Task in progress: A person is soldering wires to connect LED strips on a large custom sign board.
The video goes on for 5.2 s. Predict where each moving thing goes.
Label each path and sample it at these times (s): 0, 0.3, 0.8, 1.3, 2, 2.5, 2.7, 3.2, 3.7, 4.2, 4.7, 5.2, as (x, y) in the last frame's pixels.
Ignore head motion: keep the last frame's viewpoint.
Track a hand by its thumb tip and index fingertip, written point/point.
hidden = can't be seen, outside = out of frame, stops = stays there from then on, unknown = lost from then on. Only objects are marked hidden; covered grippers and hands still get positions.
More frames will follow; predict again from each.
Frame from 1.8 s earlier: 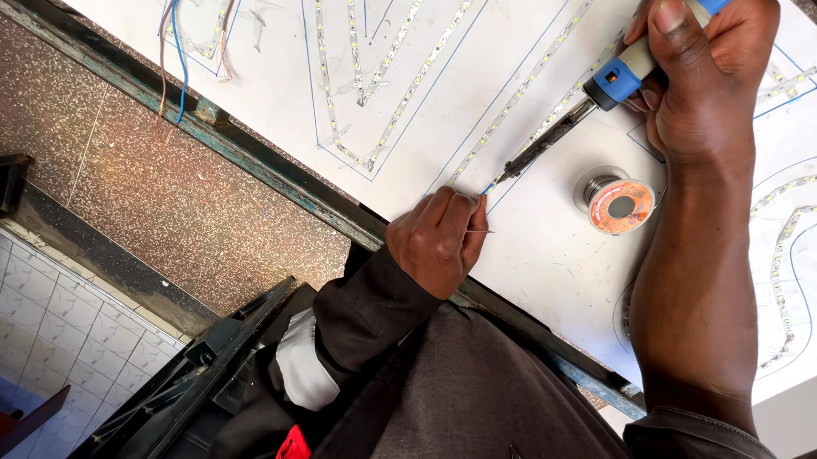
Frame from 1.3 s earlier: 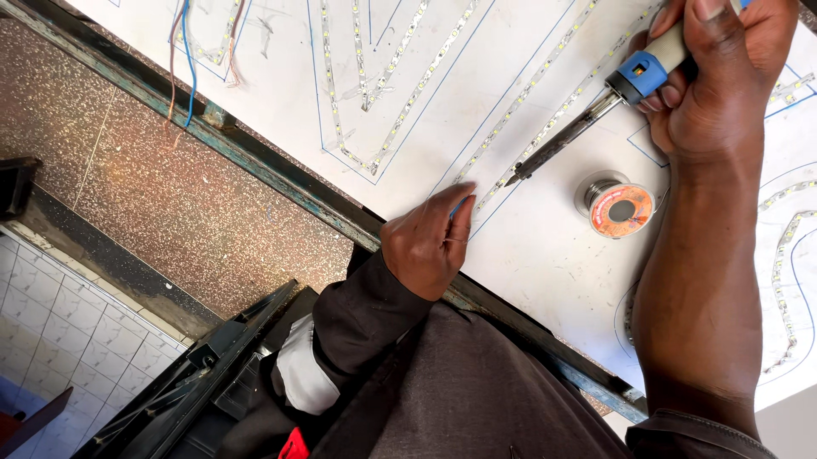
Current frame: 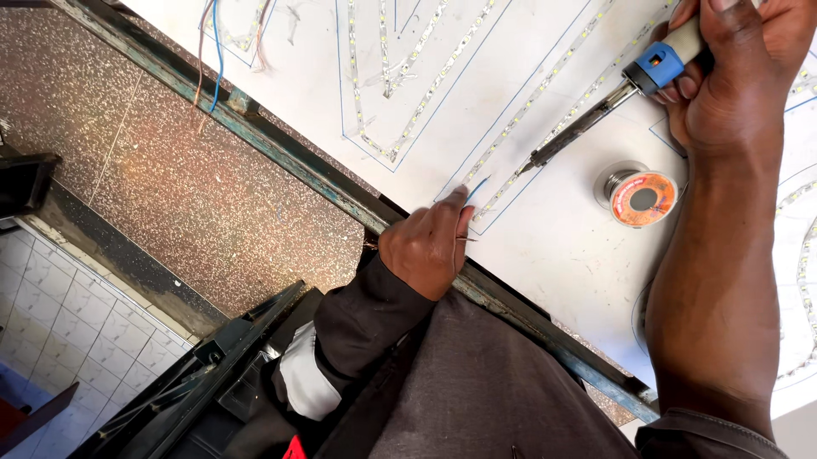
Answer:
blue and grey soldering iron: (654, 69) (654, 66) (647, 74) (631, 80) stops
short blue wire: (474, 191) (483, 190) (492, 203) (496, 200) (498, 199) stops
left hand: (473, 207)/(461, 187) (475, 202)/(468, 196) (494, 201)/(482, 209) stops
right hand: outside/(683, 24) outside/(679, 27) outside/(673, 37) outside/(655, 44) outside/(661, 45) outside/(662, 41) outside/(677, 26) outside/(680, 22) (671, 9)/(666, 35) (671, 17)/(662, 39) (677, 26)/(663, 41) (677, 40)/(662, 43)

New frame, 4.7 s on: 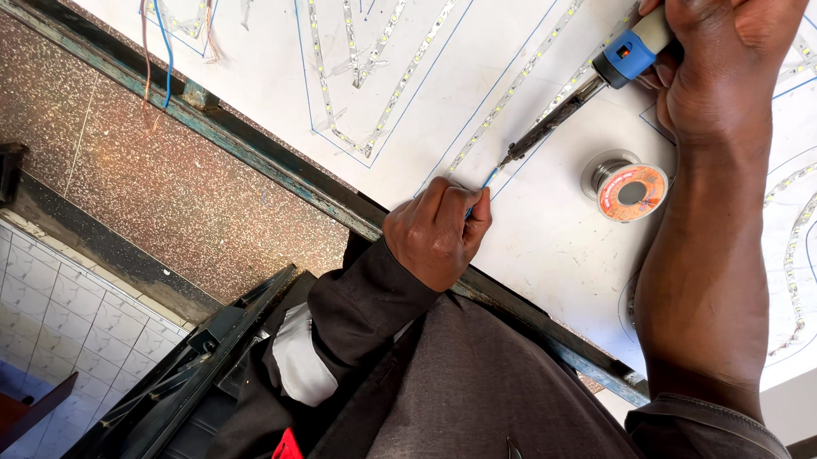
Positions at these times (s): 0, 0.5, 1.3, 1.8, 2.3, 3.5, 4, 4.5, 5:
right hand: outside/(659, 10) (674, 7)/(657, 11) (675, 1)/(655, 12) outside/(656, 11) (669, 1)/(650, 14) (675, 7)/(700, 34) (678, 10)/(704, 33) (678, 15)/(706, 38) (677, 6)/(684, 25)

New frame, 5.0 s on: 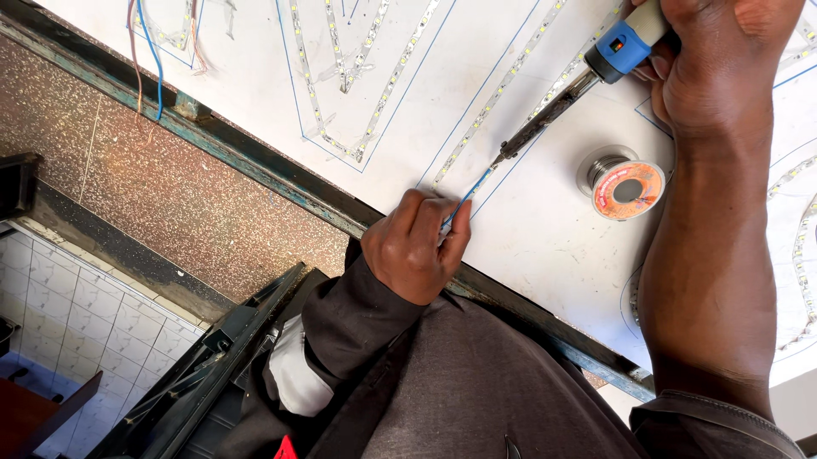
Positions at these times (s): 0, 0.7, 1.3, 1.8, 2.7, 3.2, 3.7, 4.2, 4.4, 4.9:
blue and grey soldering iron: (617, 52) (617, 45) (625, 31) (628, 32) (629, 32) (627, 35) (631, 31) (629, 36) (632, 36) (620, 45)
short blue wire: (467, 196) (482, 178) stops
short brown wire: hidden hidden (457, 222) (495, 206) (469, 228) (456, 212) (483, 207) (488, 185) stops
left hand: (467, 202)/(452, 208) (255, 257)/(278, 241) (459, 237)/(489, 260) (474, 223)/(494, 206) (490, 225)/(490, 215) (470, 220)/(473, 202) (466, 221)/(480, 202) (482, 190)/(477, 194) (479, 189)/(473, 194) (475, 187)/(471, 193)
right hand: outside/(677, 13) outside/(698, 23) outside/(699, 3) outside/(709, 10) outside/(711, 8) outside/(714, 11) outside/(719, 12) outside/(707, 13) outside/(715, 10) outside

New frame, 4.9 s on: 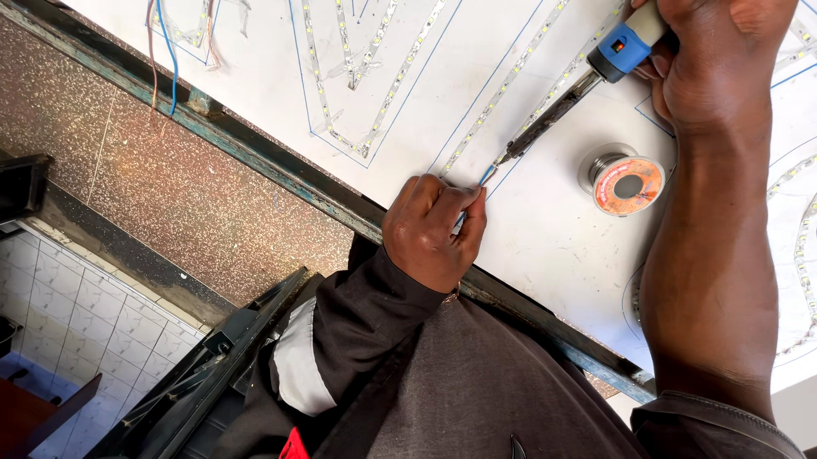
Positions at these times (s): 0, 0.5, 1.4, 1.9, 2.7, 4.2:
right hand: (667, 2)/(659, 7) (661, 0)/(643, 7) outside outside outside outside

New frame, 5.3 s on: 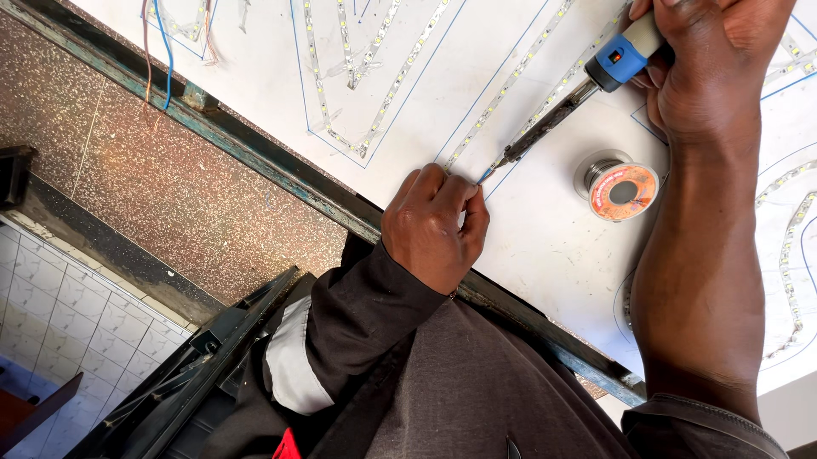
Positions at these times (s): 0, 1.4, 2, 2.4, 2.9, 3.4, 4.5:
blue and grey soldering iron: (615, 64) (628, 55) (630, 56) (632, 59) (643, 59) (644, 60) (649, 60)
short blue wire: (484, 176) (484, 176) (484, 176) (484, 176) (484, 176) (484, 176) (451, 259)
short brown wire: (486, 179) (488, 177) (472, 196) (459, 214) (450, 213) (449, 216) (455, 234)
left hand: (469, 189)/(464, 208) (467, 190)/(463, 207) (469, 208)/(459, 203) (442, 241)/(434, 235) (418, 263)/(415, 252) (413, 270)/(398, 270) (424, 268)/(420, 249)
right hand: outside (682, 5)/(692, 19) outside/(678, 11) outside outside/(670, 13) outside/(672, 14) outside/(689, 4)

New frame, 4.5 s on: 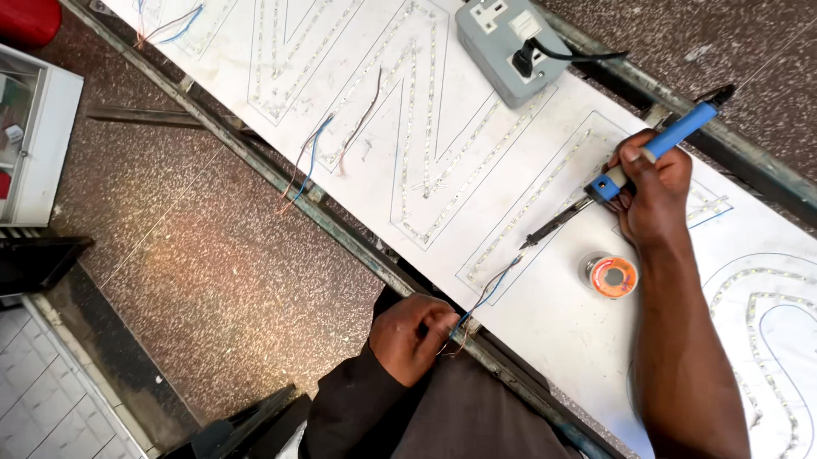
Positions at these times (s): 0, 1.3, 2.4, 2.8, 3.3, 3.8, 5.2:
left hand: (454, 319)/(450, 308) (450, 312)/(448, 317) (432, 314)/(427, 319) (428, 312)/(431, 317) (446, 338)/(439, 362) (429, 319)/(419, 325) (432, 315)/(414, 318)

